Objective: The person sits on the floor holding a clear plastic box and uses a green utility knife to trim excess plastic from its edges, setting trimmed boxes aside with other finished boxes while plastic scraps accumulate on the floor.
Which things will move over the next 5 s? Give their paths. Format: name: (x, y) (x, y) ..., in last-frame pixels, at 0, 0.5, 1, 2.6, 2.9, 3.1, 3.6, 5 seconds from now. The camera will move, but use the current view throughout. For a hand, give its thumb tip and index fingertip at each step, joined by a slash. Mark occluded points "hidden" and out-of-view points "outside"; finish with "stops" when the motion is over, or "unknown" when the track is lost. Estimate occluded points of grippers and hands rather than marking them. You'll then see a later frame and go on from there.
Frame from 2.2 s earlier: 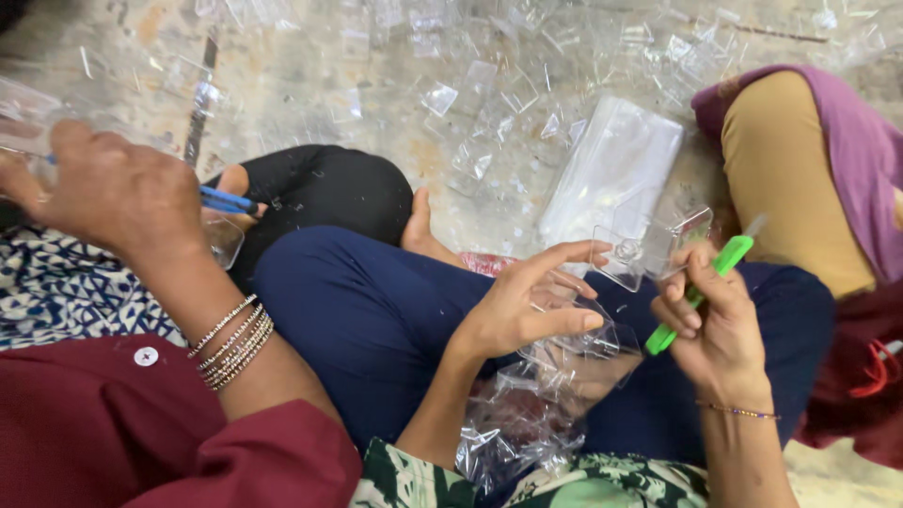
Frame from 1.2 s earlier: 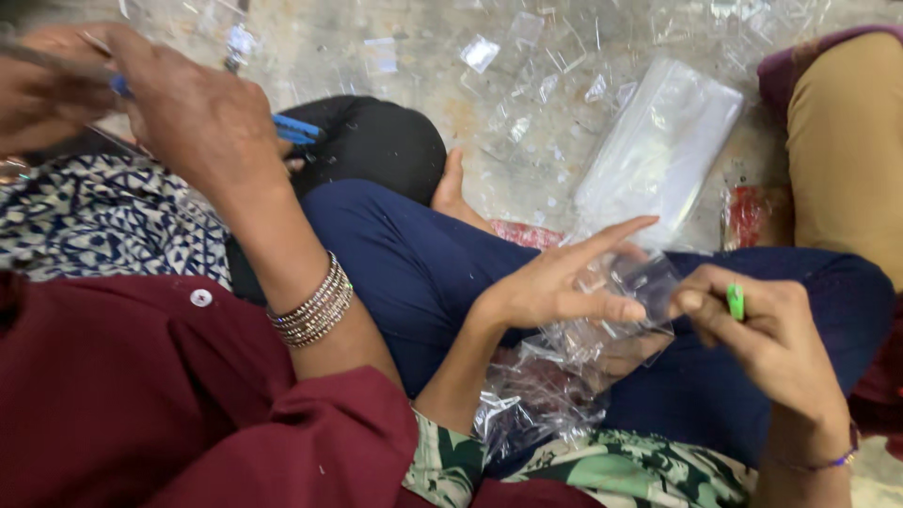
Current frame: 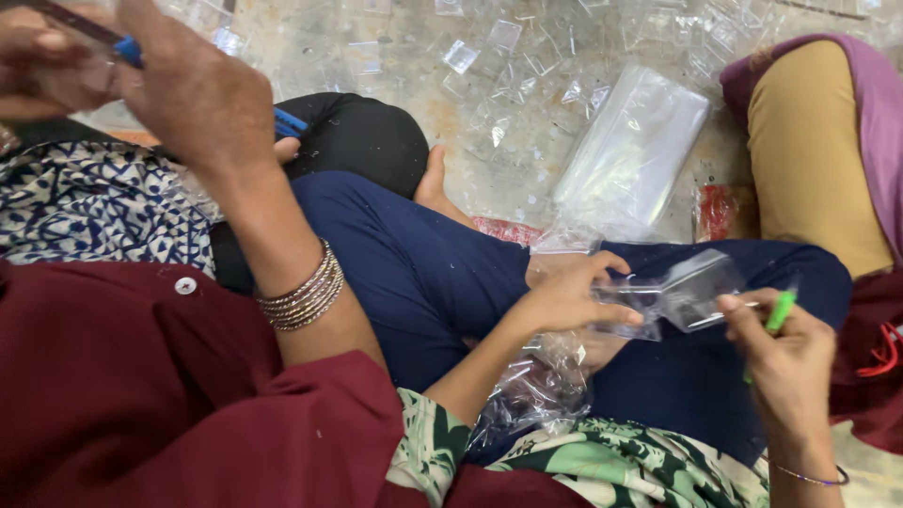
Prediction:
green utility knife: (775, 322) (785, 276) (655, 224) hidden (672, 206) (643, 214) (647, 215) (659, 223)
stack of clear plastic boxes: (625, 310) (653, 306) stops
left hand: (630, 325)/(620, 272) (598, 332)/(601, 282) (102, 45)/(145, 5) outside/(191, 6) outside/(214, 28) outside/(188, 31) outside (573, 245)/(580, 244)
right hand: (727, 300)/(724, 317) (757, 271)/(746, 262) (632, 234)/(617, 232) (157, 38)/(163, 7) (505, 160)/(505, 154) (629, 225)/(619, 223) (634, 227)/(623, 224) (645, 235)/(635, 234)

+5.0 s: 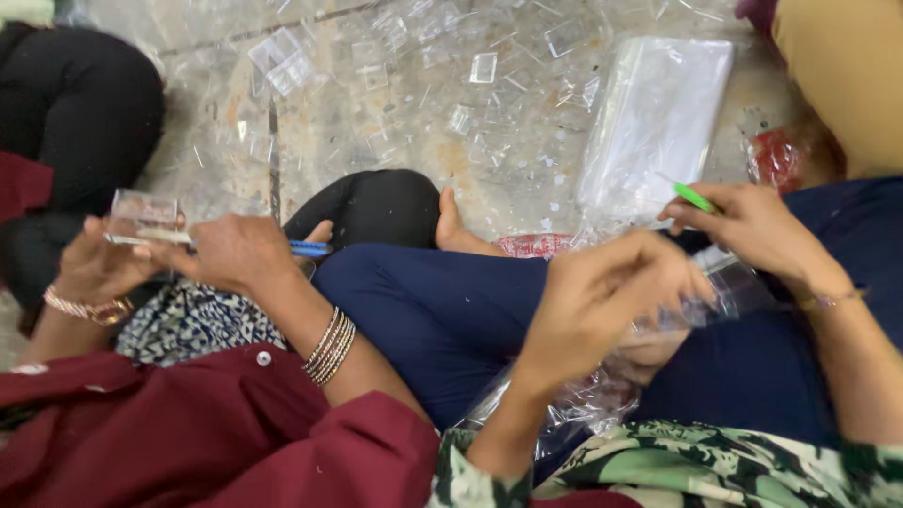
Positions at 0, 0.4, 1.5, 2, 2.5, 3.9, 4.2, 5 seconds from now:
green utility knife: (694, 198) (767, 138) (633, 143) (630, 160) (612, 153) (594, 87) (605, 137) (606, 192)
clear plastic box: hidden hidden (576, 119) (583, 169) (581, 168) (507, 175) (481, 167) (521, 188)
clear plastic box: hidden hidden hidden hidden hidden (586, 106) (573, 156) (558, 217)
left hand: (573, 256)/(590, 249) (714, 289)/(724, 281) (658, 205)/(667, 194) (593, 189)/(586, 144) (580, 181)/(565, 147) (517, 154)/(515, 147) (490, 149)/(487, 139) (516, 164)/(534, 157)
right hand: (679, 215)/(673, 214) (703, 146)/(694, 154) (600, 118)/(599, 135) (605, 149)/(610, 163) (573, 156)/(572, 162) (569, 125)/(585, 86) (570, 183)/(578, 150) (577, 203)/(558, 179)

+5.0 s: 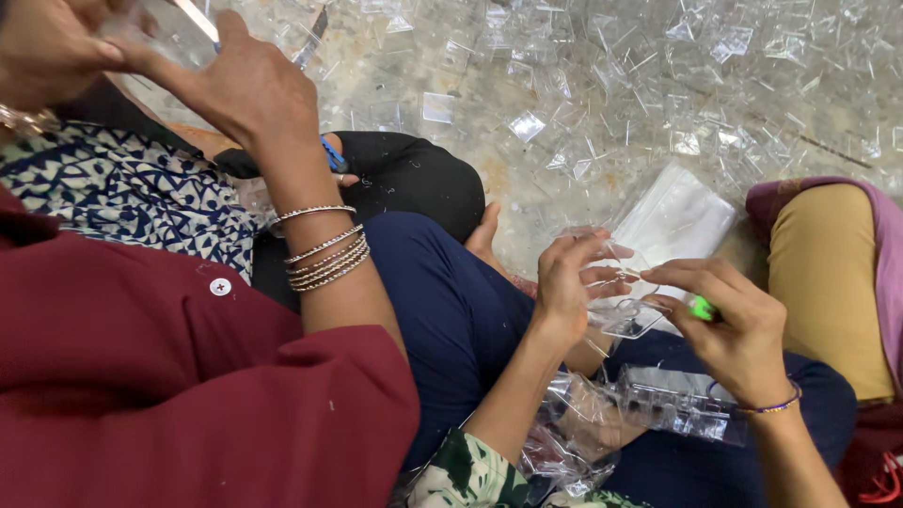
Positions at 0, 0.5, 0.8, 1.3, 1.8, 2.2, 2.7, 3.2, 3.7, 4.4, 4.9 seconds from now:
green utility knife: (700, 306) (741, 294) (690, 320) (696, 333) (783, 353) (766, 336) (763, 373) (595, 151) (693, 237) (709, 318) (773, 349)
clear plastic box: (581, 254) (579, 254) (581, 226) (584, 241) (586, 256) (606, 299) (615, 327) (676, 341) (554, 274) (562, 320) (569, 324)
clear plastic box: (621, 299) (623, 296) (617, 287) (619, 301) hidden hidden hidden (729, 310) (569, 238) (602, 301) hidden
clear plastic box: hidden hidden hidden hidden hidden hidden hidden hidden (670, 199) (692, 314) (672, 298)
left hand: (596, 233)/(602, 233) (600, 239)/(602, 235) (600, 234)/(603, 230) (605, 236)/(607, 225) (599, 269)/(605, 245) (613, 317)/(628, 297) (622, 348)/(635, 320) (674, 373)/(681, 330) (590, 289)/(590, 272) (646, 349)/(633, 278) (614, 315)/(609, 273)
right hand: (660, 300)/(660, 273) (692, 284)/(689, 274) (658, 318)/(655, 304) (656, 324)/(655, 304) (699, 339)/(738, 300) (717, 316)/(735, 275) (749, 374)/(736, 316) (575, 170)/(589, 143) (667, 202)/(665, 217) (654, 312)/(664, 305) (728, 347)/(739, 333)

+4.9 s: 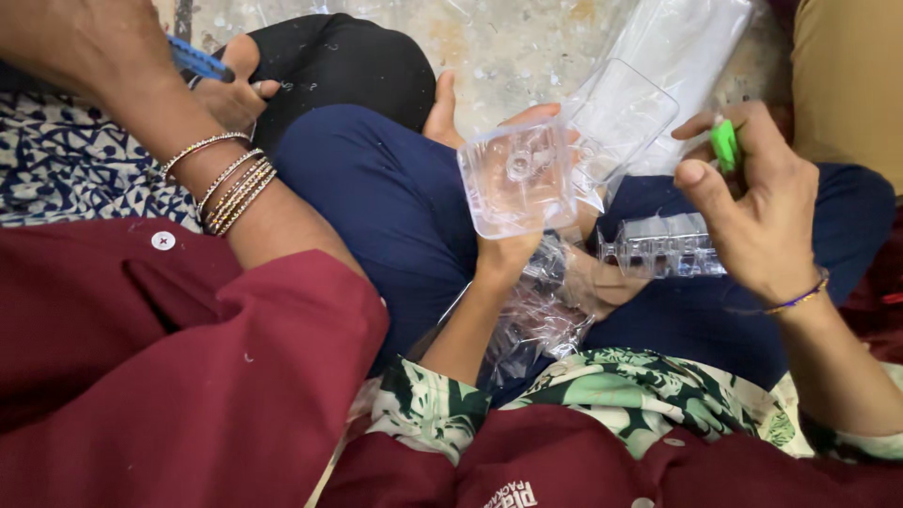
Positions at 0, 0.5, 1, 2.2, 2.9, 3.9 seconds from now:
green utility knife: (724, 145) (673, 147) (701, 166) (690, 163) (670, 197) (622, 210)
clear plastic box: (518, 178) (554, 197) (555, 200) (573, 218) (572, 217) (536, 233)
clear plastic box: (618, 120) (611, 141) (618, 133) (628, 136) (623, 154) (600, 153)
left hand: (559, 155)/(551, 112) (579, 173)/(550, 124) (580, 179)/(551, 126) (590, 189)/(563, 132) (596, 197)/(558, 138) (539, 192)/(510, 148)
right hand: (674, 155)/(693, 139) (625, 171)/(673, 158) (661, 161)/(676, 175) (673, 168)/(676, 179) (627, 202)/(641, 188) (583, 211)/(609, 234)

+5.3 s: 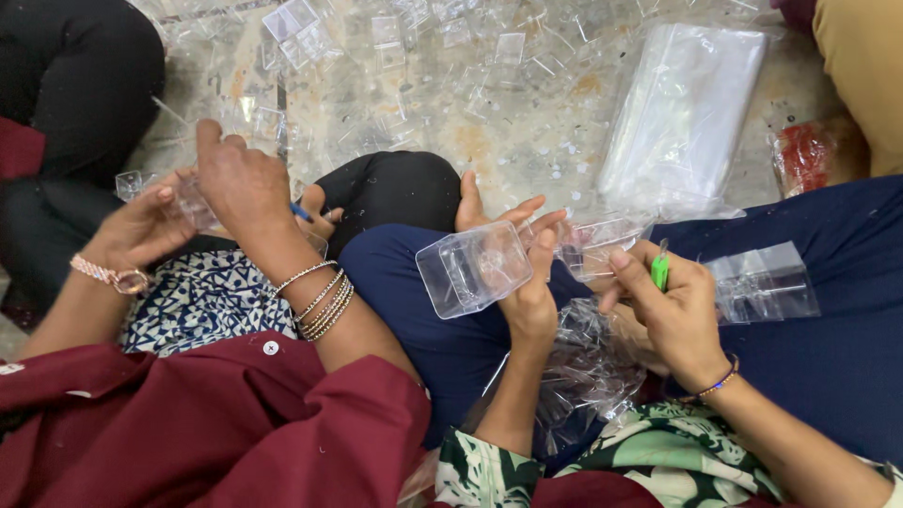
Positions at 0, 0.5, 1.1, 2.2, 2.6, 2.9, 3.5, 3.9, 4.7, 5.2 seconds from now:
green utility knife: (659, 271) (685, 274) (651, 257) (640, 268) (638, 279) (627, 295) (609, 364) (632, 290) (639, 329) (644, 362)
clear plastic box: (473, 268) (490, 280) (492, 279) (466, 258) (457, 277) (457, 273) (460, 252) (463, 240) (522, 215) (509, 219)
clear plastic box: (604, 244) (613, 259) (611, 271) (595, 269) (582, 283) (581, 289) (575, 278) (588, 292) (602, 248) (610, 251)
left hand: (537, 238)/(462, 195) (552, 245)/(526, 220) (558, 244)/(479, 199) (535, 240)/(462, 190) (318, 197)/(303, 144) (300, 232)/(298, 188) (298, 199)/(274, 136) (527, 232)/(465, 188) (552, 229)/(565, 216) (567, 215)/(567, 216)
right hand: (619, 256)/(611, 283) (632, 266)/(630, 291) (660, 259)/(661, 269) (635, 267)/(635, 252) (629, 279)/(636, 267) (627, 298)/(633, 292) (609, 356)/(604, 344) (641, 297)/(647, 293) (282, 146)/(294, 149) (352, 154)/(353, 164)

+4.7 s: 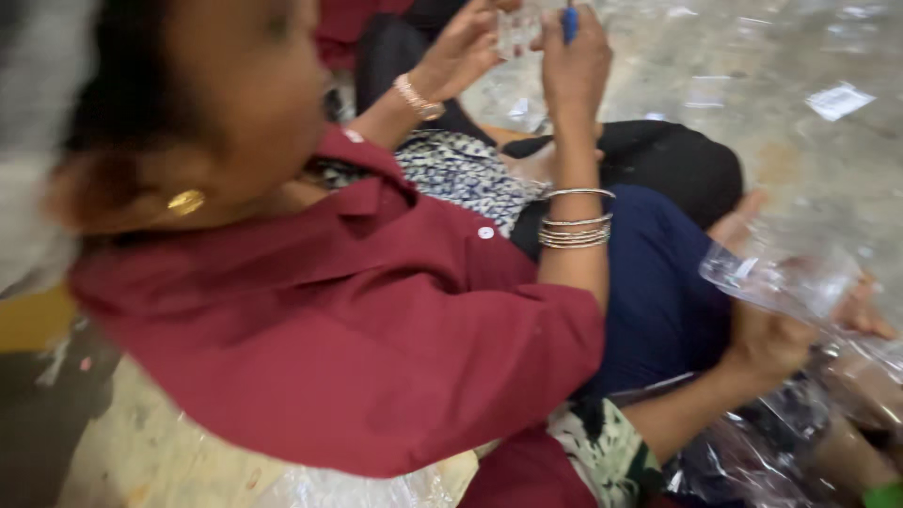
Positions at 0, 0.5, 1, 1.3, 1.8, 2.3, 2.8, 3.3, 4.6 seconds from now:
green utility knife: (870, 467) (865, 499) outside outside outside outside outside hidden outside
clear plastic box: (776, 268) (756, 264) (731, 293) (758, 263) (711, 271) (705, 289) (689, 261) (686, 254) (717, 289)
clear plastic box: (861, 360) (870, 369) (870, 389) (851, 399) (873, 382) (882, 374) (824, 383) (813, 384) (854, 387)
left hand: (808, 302)/(832, 300) (839, 299)/(836, 301) (816, 325)/(834, 320) (832, 302)/(835, 305) (804, 293)/(802, 249) (797, 296)/(770, 240) (759, 279)/(728, 213) (498, 45)/(525, 29) (555, 95)/(580, 105)
right hand: (607, 78)/(610, 85) (670, 113)/(656, 123) outside outside outside outside outside/(898, 428) (866, 436)/(837, 457) outside/(893, 448)

